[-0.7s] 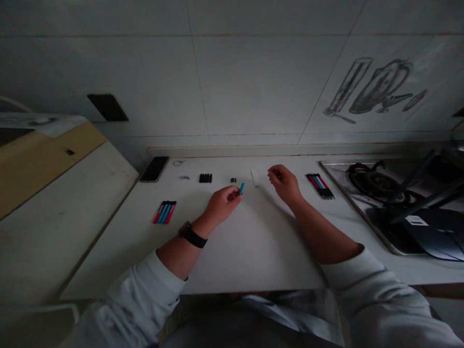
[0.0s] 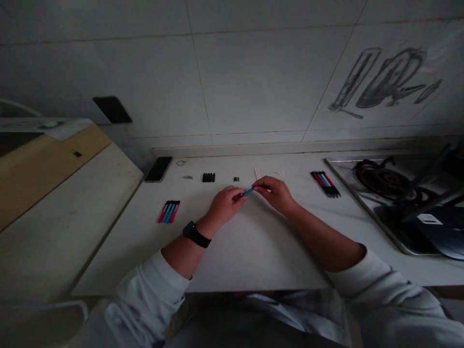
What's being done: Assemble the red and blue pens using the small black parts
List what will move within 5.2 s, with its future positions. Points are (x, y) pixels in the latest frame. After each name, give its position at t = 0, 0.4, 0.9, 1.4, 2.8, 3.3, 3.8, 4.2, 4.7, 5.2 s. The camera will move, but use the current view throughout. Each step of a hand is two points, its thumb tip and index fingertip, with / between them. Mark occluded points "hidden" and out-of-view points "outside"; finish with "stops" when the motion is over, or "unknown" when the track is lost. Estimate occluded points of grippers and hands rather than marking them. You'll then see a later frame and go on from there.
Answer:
blue pen barrel: (247, 193) (249, 194) (259, 197) (260, 213) stops
black pen grip section: (214, 178) (214, 178) (214, 178) (214, 178) (214, 178) (214, 178) (214, 178) (222, 177) (230, 176) (246, 184)
left hand: (245, 198)/(247, 196) (249, 201)/(250, 198) (246, 194)/(248, 191) (243, 198)/(246, 193) (200, 180)/(201, 180) (206, 172)/(206, 174) (202, 169)/(203, 173) (202, 169)/(203, 173) (208, 173)/(207, 174) (234, 184)/(232, 184)
right hand: (254, 187)/(253, 188) (252, 195)/(249, 191) (256, 188)/(255, 184) (252, 203)/(253, 201) (253, 191)/(251, 191) (250, 189)/(245, 189) (224, 182)/(217, 176) (224, 177)/(219, 176) (232, 177)/(227, 175) (248, 186)/(248, 183)

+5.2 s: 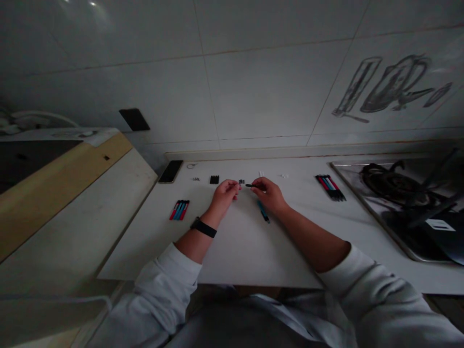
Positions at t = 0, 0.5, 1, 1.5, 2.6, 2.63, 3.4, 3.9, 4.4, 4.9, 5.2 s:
black pen grip section: (250, 186) (248, 186) (249, 187) (249, 188) (247, 187) (247, 187) (246, 187) (247, 189) (244, 192) (236, 181) (237, 182)
left hand: (239, 186)/(238, 186) (241, 190)/(241, 188) (241, 188)/(240, 192) (241, 189)/(241, 195) (240, 190)/(240, 190) (240, 190)/(240, 190) (240, 189)/(240, 192) (240, 189)/(239, 194) (244, 195)/(244, 192) (232, 185)/(234, 189) (233, 185)/(235, 189)
right hand: (252, 188)/(253, 185) (251, 189)/(250, 186) (251, 190)/(250, 187) (250, 190)/(249, 188) (251, 188)/(251, 186) (251, 188)/(251, 187) (251, 189)/(250, 188) (250, 191)/(249, 189) (249, 193)/(247, 192) (251, 183)/(246, 179) (248, 184)/(244, 182)

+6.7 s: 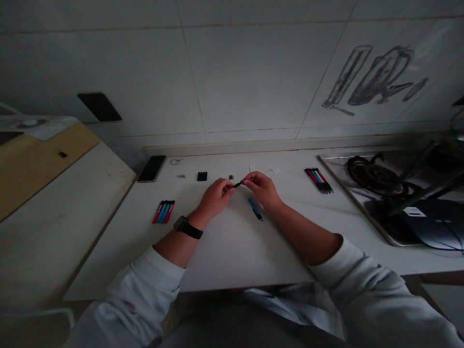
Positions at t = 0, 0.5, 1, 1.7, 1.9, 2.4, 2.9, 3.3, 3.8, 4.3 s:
right hand: (244, 182)/(246, 182) (242, 183)/(242, 183) (263, 175)/(258, 173) (261, 179)/(259, 178) (261, 179)/(260, 177) (260, 179)/(258, 178) (262, 179)/(262, 180) (275, 184)/(275, 184) (270, 177)/(267, 176) (250, 175)/(253, 179)

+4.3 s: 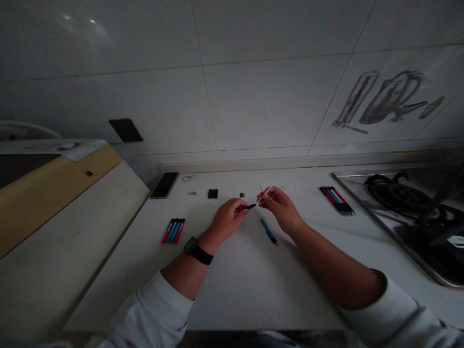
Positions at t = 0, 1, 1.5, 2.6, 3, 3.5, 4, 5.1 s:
blue pen barrel: (269, 232) (269, 232) (269, 232) (270, 233) (264, 204) (267, 198) (255, 206) (254, 208)
black pen grip section: (251, 207) (250, 205) (249, 205) (246, 202) (240, 199) (240, 200) (245, 205) (244, 206)
left hand: (246, 211)/(247, 209) (245, 209)/(247, 207) (245, 209)/(247, 207) (243, 208)/(245, 205) (238, 205)/(239, 202) (236, 205)/(239, 202) (243, 207)/(245, 205) (244, 208)/(243, 205)
right hand: (263, 194)/(266, 198) (265, 192)/(268, 194) (265, 193)/(267, 195) (262, 225)/(269, 224) (262, 206)/(261, 206) (266, 198)/(263, 197) (258, 206)/(256, 205) (257, 208)/(253, 206)

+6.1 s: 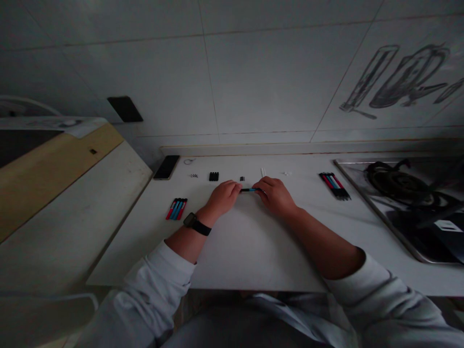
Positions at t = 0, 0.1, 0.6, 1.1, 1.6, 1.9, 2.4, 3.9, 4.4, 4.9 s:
blue pen barrel: (254, 190) (255, 190) (254, 191) (254, 190) (254, 190) (255, 190) (256, 181) (275, 178) (276, 178) (291, 168)
black pen grip section: (244, 190) (246, 189) (244, 190) (245, 190) (245, 190) (246, 189) (245, 186) (273, 192) (271, 190) (286, 181)
small silver pen tip: hidden hidden hidden hidden hidden hidden hidden (271, 200) (269, 198) (283, 189)
left hand: (241, 186)/(240, 193) (242, 189)/(241, 192) (243, 190)/(242, 194) (243, 189)/(242, 193) (242, 190)/(242, 194) (243, 189)/(242, 193) (242, 189)/(242, 190) (247, 201)/(241, 205) stops
right hand: (256, 190)/(252, 189) (256, 190)/(252, 189) (258, 191)/(253, 190) (258, 191)/(253, 190) (257, 191)/(253, 190) (257, 190)/(253, 190) (261, 182)/(263, 178) (277, 169)/(280, 162) (279, 168)/(283, 161) (294, 159)/(298, 152)

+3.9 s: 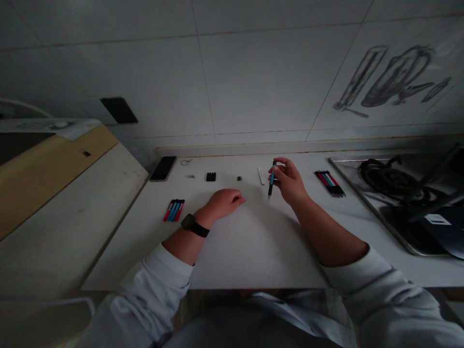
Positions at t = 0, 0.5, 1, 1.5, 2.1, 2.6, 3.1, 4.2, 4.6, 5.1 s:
blue pen barrel: (272, 177) (273, 177) (287, 167) (310, 171) (309, 183) (313, 182) (317, 181) stops
black pen grip section: (270, 190) (268, 189) (283, 180) (300, 188) (314, 194) (320, 193) (325, 193) stops
small silver pen tip: (268, 199) (266, 197) (280, 188) (300, 194) (317, 200) hidden hidden hidden hidden hidden
left hand: (244, 200)/(238, 204) (244, 201)/(239, 204) (244, 200)/(239, 204) (243, 201)/(237, 204) (243, 200)/(238, 204) (244, 201)/(238, 204) (243, 201)/(238, 204) (244, 201)/(238, 204) (243, 199)/(238, 202) (190, 192)/(186, 195)
right hand: (273, 168)/(276, 161) (276, 167)/(279, 160) (289, 158)/(293, 150) (306, 175)/(311, 173) (310, 184)/(312, 183) unknown

